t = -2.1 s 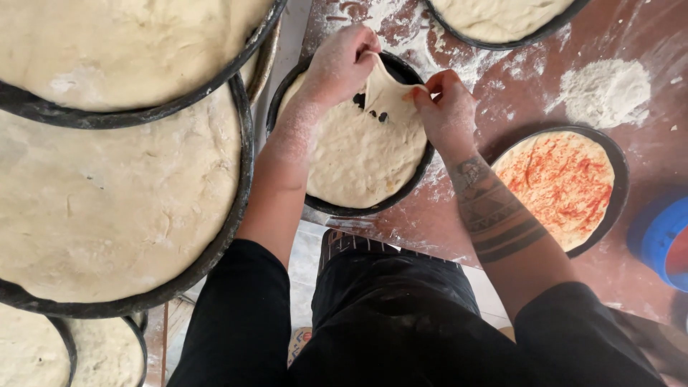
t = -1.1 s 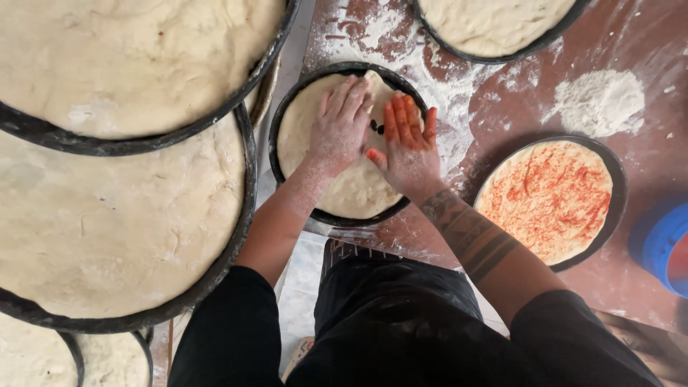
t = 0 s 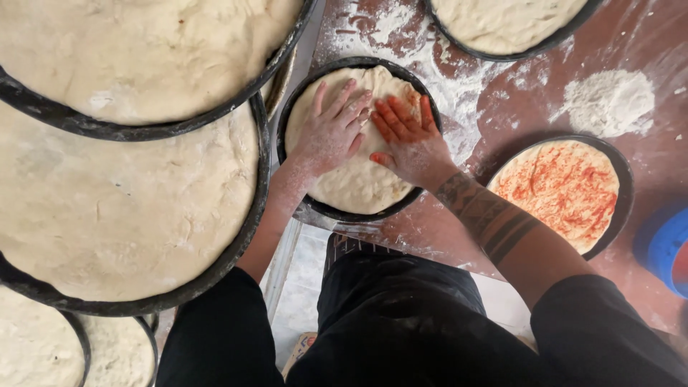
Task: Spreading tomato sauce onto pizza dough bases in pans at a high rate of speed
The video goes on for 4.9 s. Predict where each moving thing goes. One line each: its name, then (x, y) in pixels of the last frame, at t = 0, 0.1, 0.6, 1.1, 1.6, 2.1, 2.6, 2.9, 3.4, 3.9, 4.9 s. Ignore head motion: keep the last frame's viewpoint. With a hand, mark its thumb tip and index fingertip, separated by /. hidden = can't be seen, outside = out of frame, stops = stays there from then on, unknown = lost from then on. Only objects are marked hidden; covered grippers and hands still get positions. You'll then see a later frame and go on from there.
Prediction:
black pan of dough with a pinched edge: (359, 139) (359, 139) (359, 139) (359, 139) (359, 139) (359, 139) (359, 139) (359, 139) (359, 139) (359, 139) (341, 137)
left hand: (365, 134)/(369, 112) (363, 137)/(368, 112) (365, 155)/(364, 129) (372, 139)/(372, 111) (365, 145)/(368, 121) (346, 147)/(351, 110) (346, 142)/(348, 106) (355, 148)/(357, 109) (352, 154)/(356, 117) (376, 170)/(381, 127) (281, 163)/(270, 148)
right hand: (365, 158)/(371, 112) (365, 160)/(370, 114) (362, 175)/(372, 136) (374, 156)/(388, 115) (364, 159)/(371, 123) (356, 161)/(365, 117) (357, 160)/(368, 118) (377, 154)/(394, 116) (394, 147)/(416, 108) (377, 174)/(390, 129) (626, 262)/(624, 265)

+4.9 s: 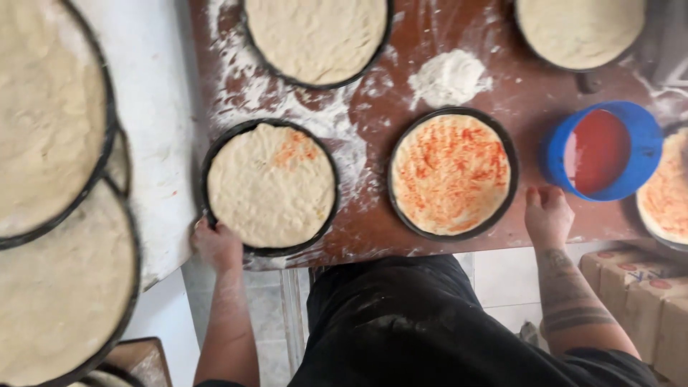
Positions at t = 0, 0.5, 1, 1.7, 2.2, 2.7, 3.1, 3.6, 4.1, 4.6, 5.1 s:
black pan of dough with a pinched edge: (271, 187) (290, 211) (434, 171) (488, 168) (501, 161) (504, 158) (472, 145) (478, 134) (477, 128) (492, 133) (491, 126)
left hand: (218, 226)/(206, 218) (247, 259)/(246, 263) (385, 200)/(383, 196) (433, 187)/(425, 182) (435, 185)/(437, 183) (442, 185)/(443, 182) (411, 196)/(410, 188) (426, 197)/(422, 186) (430, 192)/(425, 183) (443, 195)/(440, 190) (440, 184)/(435, 174)
right hand: (535, 190)/(538, 194) (618, 138)/(617, 135) (597, 142)/(589, 142) (508, 230)/(498, 194) (459, 188)/(459, 134) (471, 188)/(455, 126) (512, 194)/(496, 135) (487, 149)/(512, 97) (489, 179)/(519, 122) (541, 98)/(533, 89) (514, 221)/(510, 157)

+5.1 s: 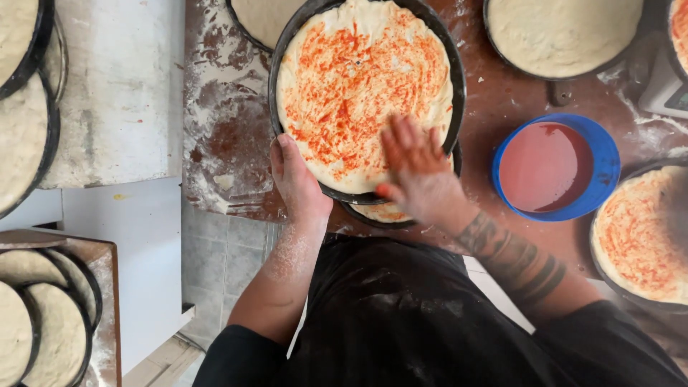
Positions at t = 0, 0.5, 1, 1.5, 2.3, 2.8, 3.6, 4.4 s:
black pan of dough with a pinched edge: (365, 95) (384, 104) (387, 112) (392, 118) (235, 156) (215, 134) stops
black pan of sauced dough: (387, 212) (387, 212) (387, 212) (387, 212) (387, 212) (387, 212) (282, 151) (279, 130)
left hand: (281, 129)/(294, 126) (291, 138)/(300, 135) (294, 142)/(305, 140) (300, 153)/(311, 144) (191, 214)/(211, 195) (242, 185)/(237, 184) (257, 184)/(254, 190) (246, 57)/(235, 47)
right hand: (373, 192)/(382, 130) (387, 246)/(340, 177) (338, 194)/(308, 123) (321, 145)/(327, 67) (472, 179)/(464, 176) (472, 169)/(461, 165) (482, 168)/(476, 161) (504, 187)/(496, 180)

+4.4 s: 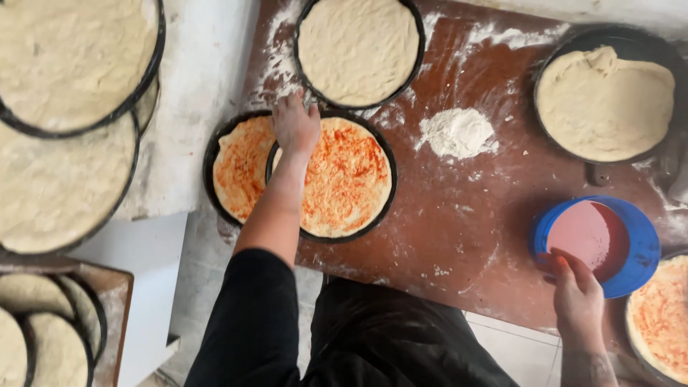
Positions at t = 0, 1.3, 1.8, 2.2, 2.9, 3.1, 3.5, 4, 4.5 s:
black pan of smooth dough: (359, 48) (444, 221) (460, 239) (458, 239) stops
left hand: (311, 105)/(302, 94) (383, 261)/(380, 262) (407, 275)/(406, 278) (408, 272)/(405, 278) (403, 275)/(401, 280) (402, 274)/(400, 279) (402, 272)/(399, 277) (401, 268)/(399, 280) (393, 258)/(399, 285)
right hand: (562, 260)/(551, 250) (593, 237)/(596, 228) (585, 241)/(578, 238) (528, 233)/(509, 244) (431, 297)/(423, 266) (423, 247)/(422, 219) (397, 225)/(418, 196) (405, 228)/(421, 194) (431, 243)/(434, 206)

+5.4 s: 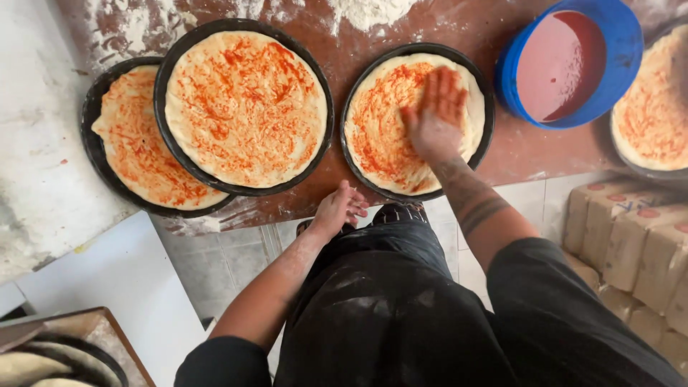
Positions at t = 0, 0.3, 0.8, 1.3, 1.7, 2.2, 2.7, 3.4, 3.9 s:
left hand: (345, 181)/(363, 201) (308, 203)/(331, 217) (275, 212)/(301, 221) (272, 210)/(297, 216) (268, 205)/(292, 213) (276, 208)/(294, 214) (289, 229)/(307, 231) (338, 236)/(339, 240) (390, 180)/(380, 187)
right hand: (401, 106)/(433, 71) (359, 133)/(382, 95) (377, 144)/(412, 113) (416, 181)/(415, 178) (457, 122)/(471, 111) (389, 155)/(405, 111) (340, 143)/(354, 98) (440, 157)/(440, 116) (519, 123)/(510, 104)

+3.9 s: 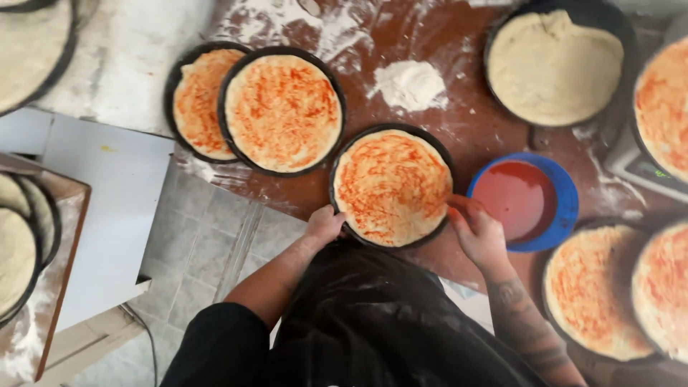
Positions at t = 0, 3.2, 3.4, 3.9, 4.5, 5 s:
black pan of smooth dough: (391, 186) hidden outside outside hidden hidden
black pan of dimpled dough: hidden outside (295, 54) (396, 179) (396, 190) (396, 190)
left hand: (349, 215)/(340, 220) (136, 38)/(165, 57) (249, 136)/(260, 163) (355, 222)/(349, 243) (339, 221)/(336, 240) (277, 233)/(281, 243)

